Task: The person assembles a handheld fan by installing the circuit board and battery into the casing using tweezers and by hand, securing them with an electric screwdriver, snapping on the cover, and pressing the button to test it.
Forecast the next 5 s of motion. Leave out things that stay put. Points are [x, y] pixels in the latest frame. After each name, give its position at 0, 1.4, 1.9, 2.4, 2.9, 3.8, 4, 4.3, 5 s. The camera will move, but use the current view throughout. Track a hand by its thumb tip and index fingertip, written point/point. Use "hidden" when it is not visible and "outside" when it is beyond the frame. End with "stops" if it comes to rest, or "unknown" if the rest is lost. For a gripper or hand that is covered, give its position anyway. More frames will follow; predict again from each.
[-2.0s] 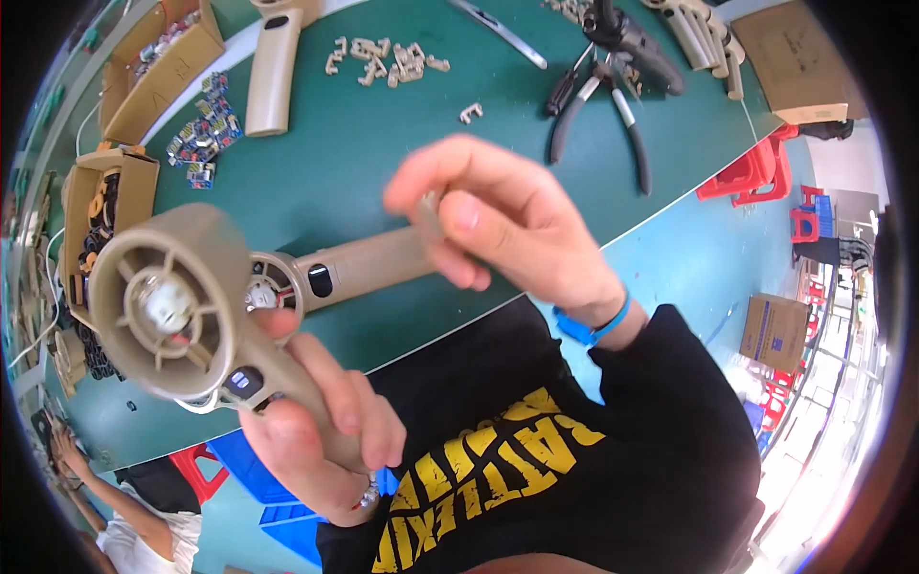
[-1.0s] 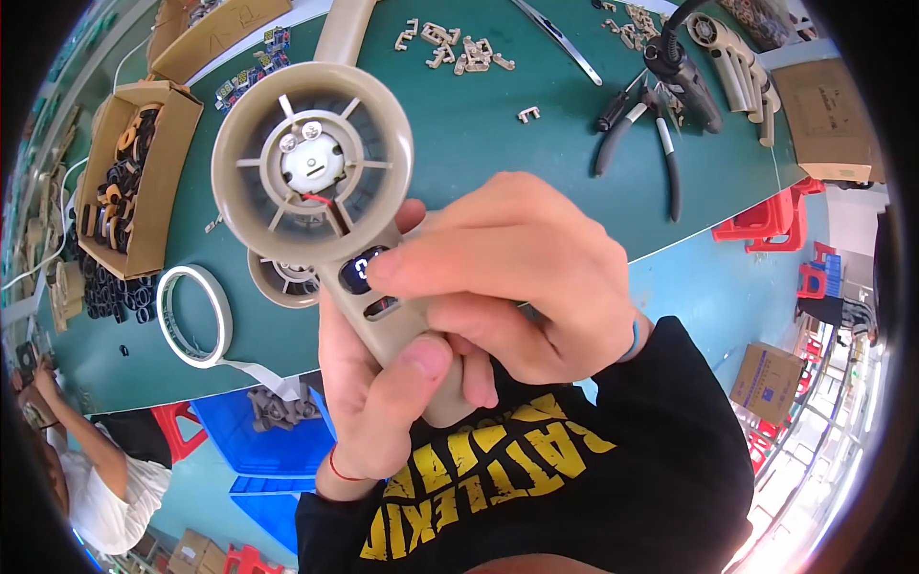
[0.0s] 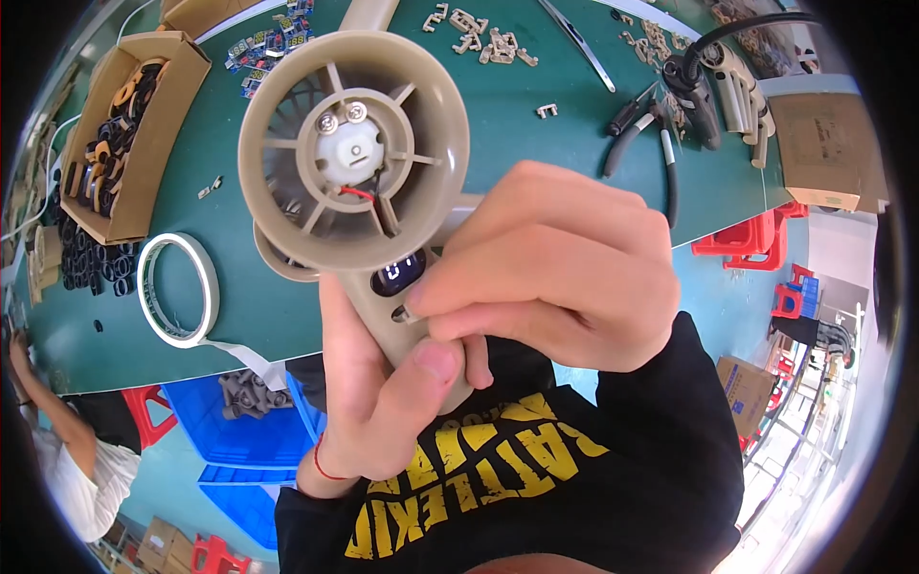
beige handheld fan with lit display: [385, 251] [346, 272] [336, 276] [350, 278] [615, 270] [608, 244] [557, 268] [600, 303] [660, 304]
small beige button cover: [409, 310] [378, 332] hidden hidden hidden hidden hidden hidden hidden
left hand: [443, 342]/[397, 209] [391, 366]/[416, 235] [385, 337]/[402, 222] [401, 352]/[409, 225] [577, 381]/[587, 290] [534, 365]/[499, 316] [490, 376]/[476, 340] [486, 406]/[515, 340] [532, 391]/[544, 342]
right hand: [438, 326]/[429, 295] [424, 323]/[410, 258] [422, 326]/[397, 273] [436, 318]/[434, 213] [624, 335]/[519, 160] [628, 303]/[554, 89] [583, 322]/[516, 117] [597, 403]/[519, 286] [643, 381]/[655, 118]

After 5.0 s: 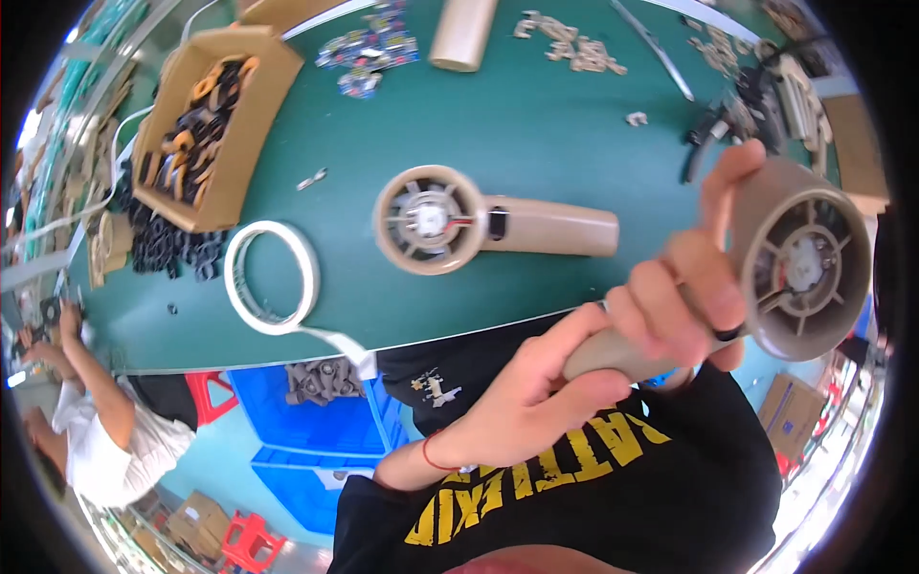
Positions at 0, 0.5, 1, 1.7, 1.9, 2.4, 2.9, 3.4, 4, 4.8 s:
beige handheld fan with lit display: [740, 304] [730, 271] [541, 286] [77, 388] [94, 379] [114, 354] [110, 341] [126, 320] [108, 312] [108, 312]
left hand: [620, 384]/[633, 337] [630, 367]/[640, 337] [393, 428]/[413, 373] [125, 435]/[129, 400] [124, 419]/[140, 391] [106, 394]/[120, 389] [96, 380]/[107, 372] [92, 317]/[108, 313] [182, 370]/[166, 366] [506, 300]/[366, 168]
right hand: [722, 376]/[737, 129] [736, 359]/[682, 256] [649, 210]/[584, 132] [710, 177]/[690, 154] [704, 178]/[682, 155] [685, 179]/[661, 160] [676, 180]/[654, 161] [632, 179]/[614, 171] [638, 180]/[620, 169] [515, 252]/[515, 192]

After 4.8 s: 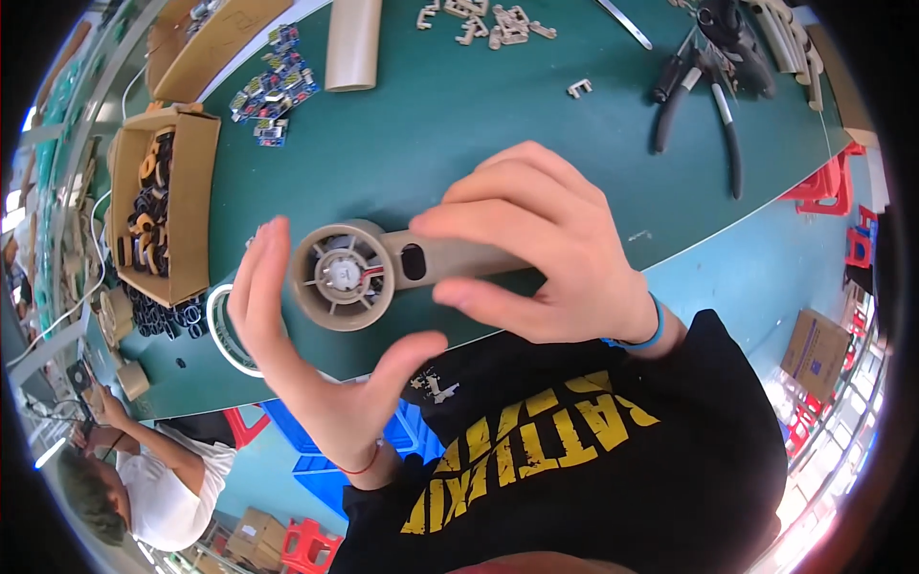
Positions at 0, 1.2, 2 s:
left hand: [449, 333]/[279, 245] [435, 319]/[374, 251] [435, 291]/[391, 237]
right hand: [455, 279]/[433, 226] [492, 297]/[494, 206] [459, 298]/[451, 226]

